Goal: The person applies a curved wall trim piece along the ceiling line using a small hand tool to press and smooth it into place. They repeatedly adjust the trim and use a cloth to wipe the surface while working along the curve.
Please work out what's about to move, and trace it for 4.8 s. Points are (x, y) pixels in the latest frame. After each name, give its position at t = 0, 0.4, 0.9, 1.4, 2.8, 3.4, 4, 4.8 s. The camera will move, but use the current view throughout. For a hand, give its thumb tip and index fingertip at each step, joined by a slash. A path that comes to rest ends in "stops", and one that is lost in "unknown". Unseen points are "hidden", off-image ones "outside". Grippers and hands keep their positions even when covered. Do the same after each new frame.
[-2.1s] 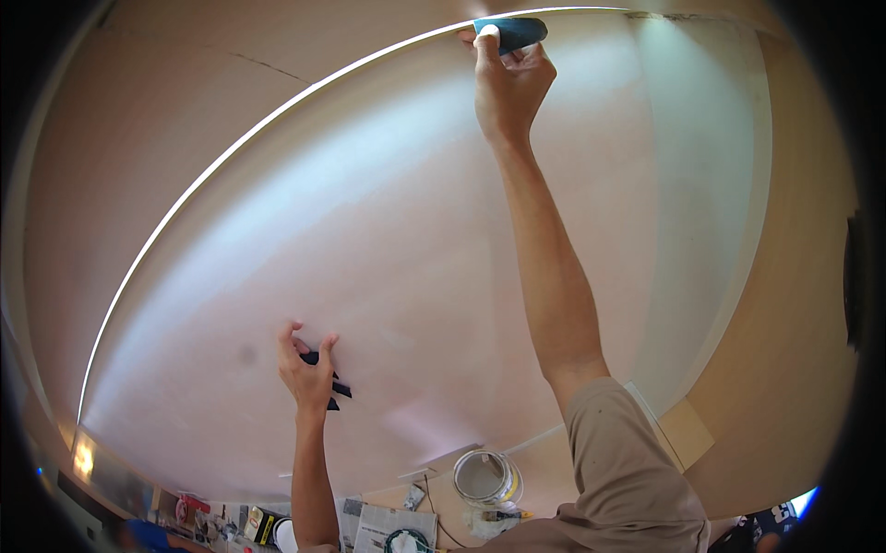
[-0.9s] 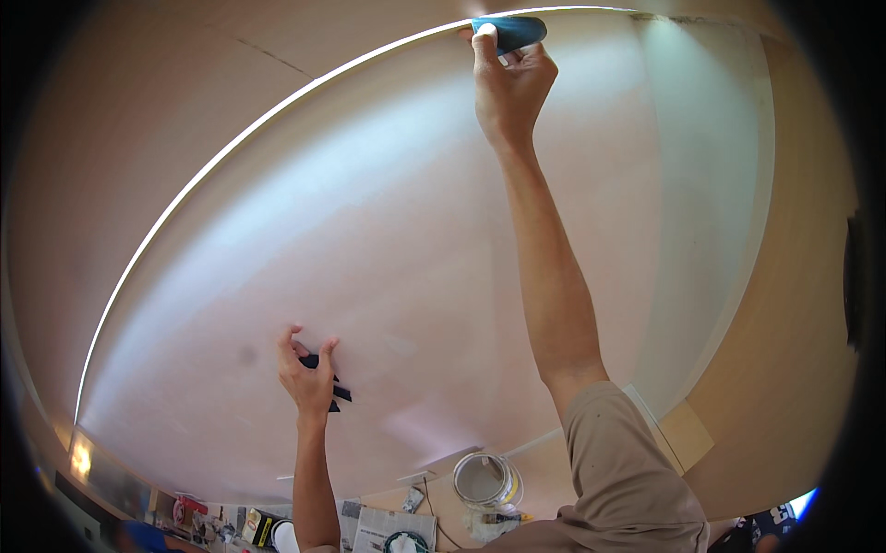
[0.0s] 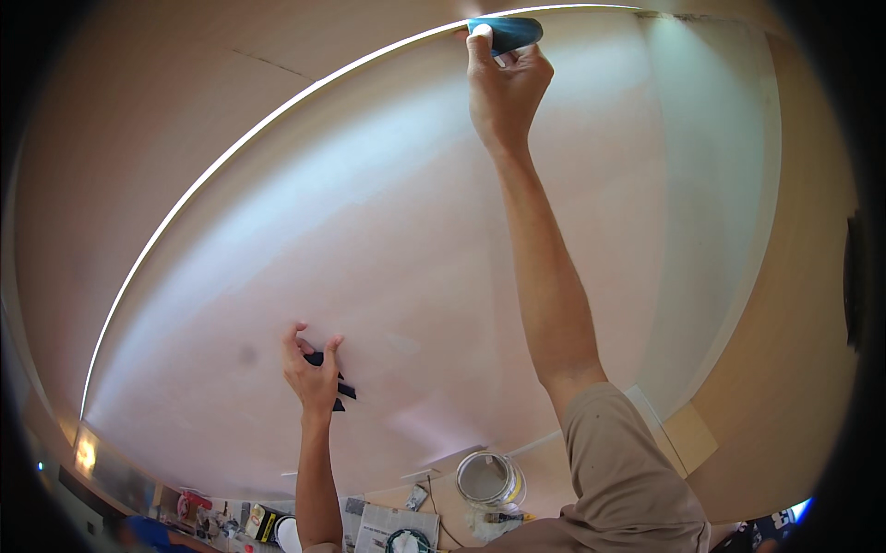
dark navy cloth rag: (336, 380) (336, 382) (337, 380) (336, 382) (337, 381) (399, 295) (482, 153) (470, 151)
left hand: (338, 337)/(304, 325) (336, 338)/(303, 327) (337, 338)/(303, 326) (336, 339)/(302, 327) (335, 337)/(303, 324) (401, 222)/(379, 200) (465, 35)/(483, 58) (450, 39)/(468, 66)
right hand: (477, 31)/(475, 33) (480, 31)/(478, 32) (466, 29)/(466, 31) (461, 32)/(464, 33) (456, 30)/(457, 35) (477, 31)/(480, 24) (481, 26)/(473, 28) (474, 28)/(471, 28)

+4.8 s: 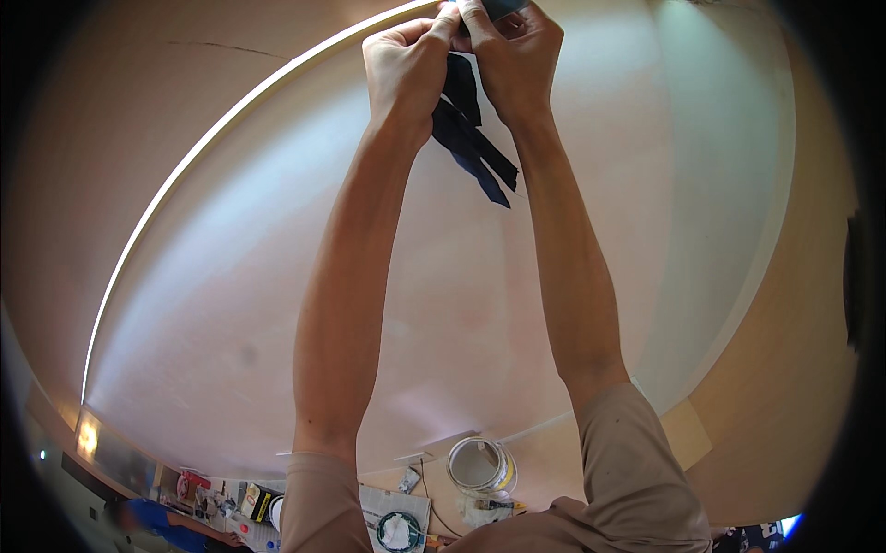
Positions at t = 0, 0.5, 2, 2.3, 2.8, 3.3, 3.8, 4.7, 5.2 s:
blue plastic scraper: (494, 7) (495, 6) (484, 14) (476, 18) (479, 16) (474, 19) (477, 20) (466, 18) (473, 12)
dark navy cloth rag: (464, 129) (462, 130) (454, 132) (444, 136) (448, 135) (434, 144) (447, 140) (438, 146) (438, 144)
left hand: (443, 13)/(462, 40) (444, 8)/(461, 40) (436, 7)/(453, 43) (432, 8)/(448, 45) (434, 11)/(449, 45) (426, 14)/(443, 48) (432, 14)/(449, 44) (421, 22)/(435, 59) (430, 16)/(443, 53)
right hand: (469, 1)/(465, 1) (465, 0)/(460, 2) (458, 1)/(452, 0) (452, 3)/(449, 3) (453, 2)/(449, 3) (449, 4)/(443, 7) (453, 2)/(447, 3) (438, 9)/(435, 11) (446, 7)/(443, 9)

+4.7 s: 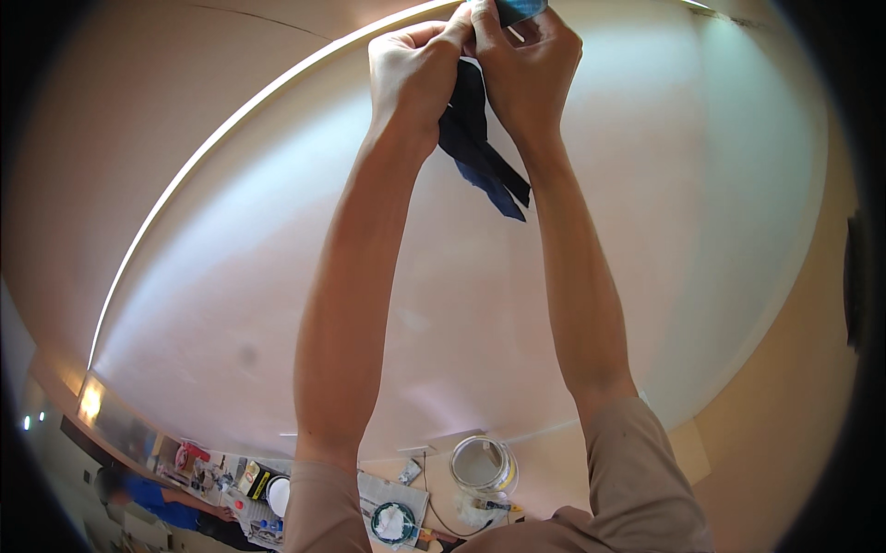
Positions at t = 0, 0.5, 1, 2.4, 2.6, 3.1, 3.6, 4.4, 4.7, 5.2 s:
blue plastic scraper: (512, 10) (519, 4) (500, 7) (485, 13) (471, 8) (459, 37) (340, 245) (530, 262) (586, 77) (618, 16)
dark navy cloth rag: (475, 140) (475, 137) (460, 145) (441, 162) (430, 155) (424, 190) (331, 350) (467, 294) (546, 180) (587, 114)
left hand: (465, 10)/(477, 49) (474, 5)/(486, 44) (455, 11)/(468, 52) (440, 14)/(452, 43) (429, 17)/(441, 48) (406, 41)/(422, 80) (309, 247)/(325, 273) (503, 240)/(493, 245) (557, 69)/(553, 86) (593, 6)/(586, 19)
right hand: outside outside outside/(466, 2) outside/(458, 6) outside/(441, 4) (436, 22)/(434, 24) (412, 55)/(420, 13) (529, 227)/(522, 221) (596, 63)/(592, 55) (612, 7)/(606, 5)

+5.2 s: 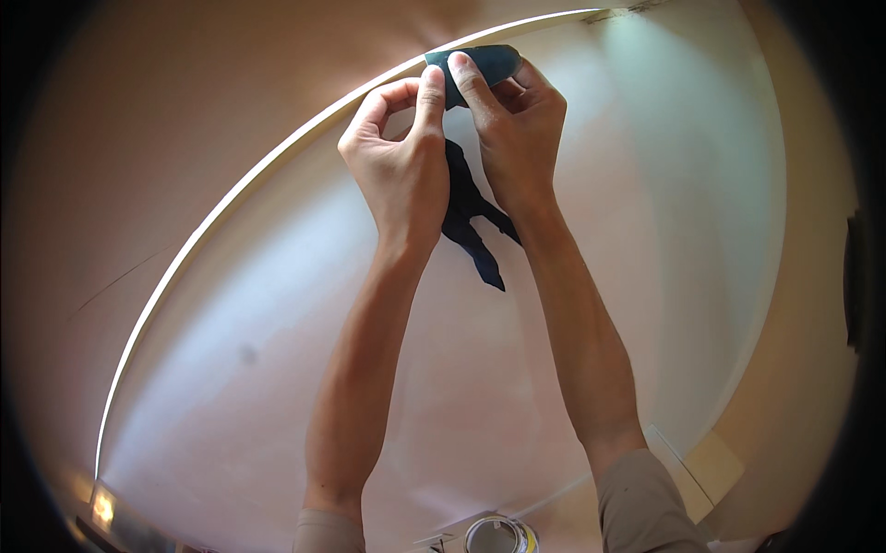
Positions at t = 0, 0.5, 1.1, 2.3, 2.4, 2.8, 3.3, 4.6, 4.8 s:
blue plastic scraper: (472, 71) (454, 70) (442, 69) (461, 78) (464, 80) (466, 75) (469, 72) (476, 81) (486, 80)
dark navy cloth rag: (465, 209) (447, 206) (435, 205) (452, 218) (456, 219) (455, 217) (460, 214) (468, 231) (472, 229)
left hand: (435, 73)/(438, 91) (421, 85)/(413, 79) (408, 82)/(403, 77) (427, 94)/(421, 88) (432, 96)/(426, 89) (431, 90)/(428, 84) (438, 85)/(432, 82) (448, 98)/(441, 93) (457, 99)/(449, 94)
right hand: (460, 62)/(457, 62) (435, 70)/(440, 72) (417, 68)/(422, 71) (435, 78)/(440, 79) (440, 79)/(443, 80) (441, 72)/(446, 74) (446, 68)/(450, 73) (455, 76)/(459, 77) (461, 78)/(465, 79)

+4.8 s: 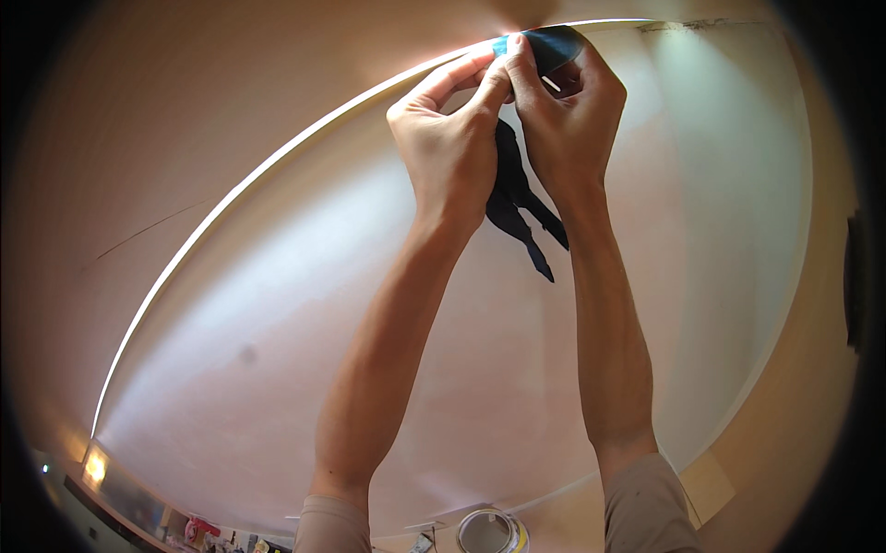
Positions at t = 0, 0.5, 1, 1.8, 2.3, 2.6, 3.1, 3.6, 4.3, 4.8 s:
blue plastic scraper: (539, 50) (536, 53) (535, 62) (519, 67) (510, 55) (498, 59) (481, 49) (496, 58) (505, 65) (518, 87)
dark navy cloth rag: (512, 195) (510, 198) (508, 207) (495, 213) (484, 203) (473, 216) (460, 211) (476, 219) (483, 224) (483, 245)
left hand: (510, 62)/(500, 59) (504, 66)/(495, 63) (507, 76)/(500, 71) (490, 82)/(483, 82) (481, 77)/(473, 71) (465, 80)/(458, 77) (450, 73)/(444, 69) (462, 83)/(456, 78) (473, 90)/(461, 81) (478, 108)/(470, 95)
right hand: (514, 44)/(517, 47) (509, 46)/(512, 50) (513, 55)/(516, 60) (494, 64)/(499, 64) (485, 51)/(487, 53) (469, 57)/(477, 57) (461, 43)/(463, 43) (472, 55)/(475, 55) (481, 60)/(483, 61) (490, 82)/(493, 82)

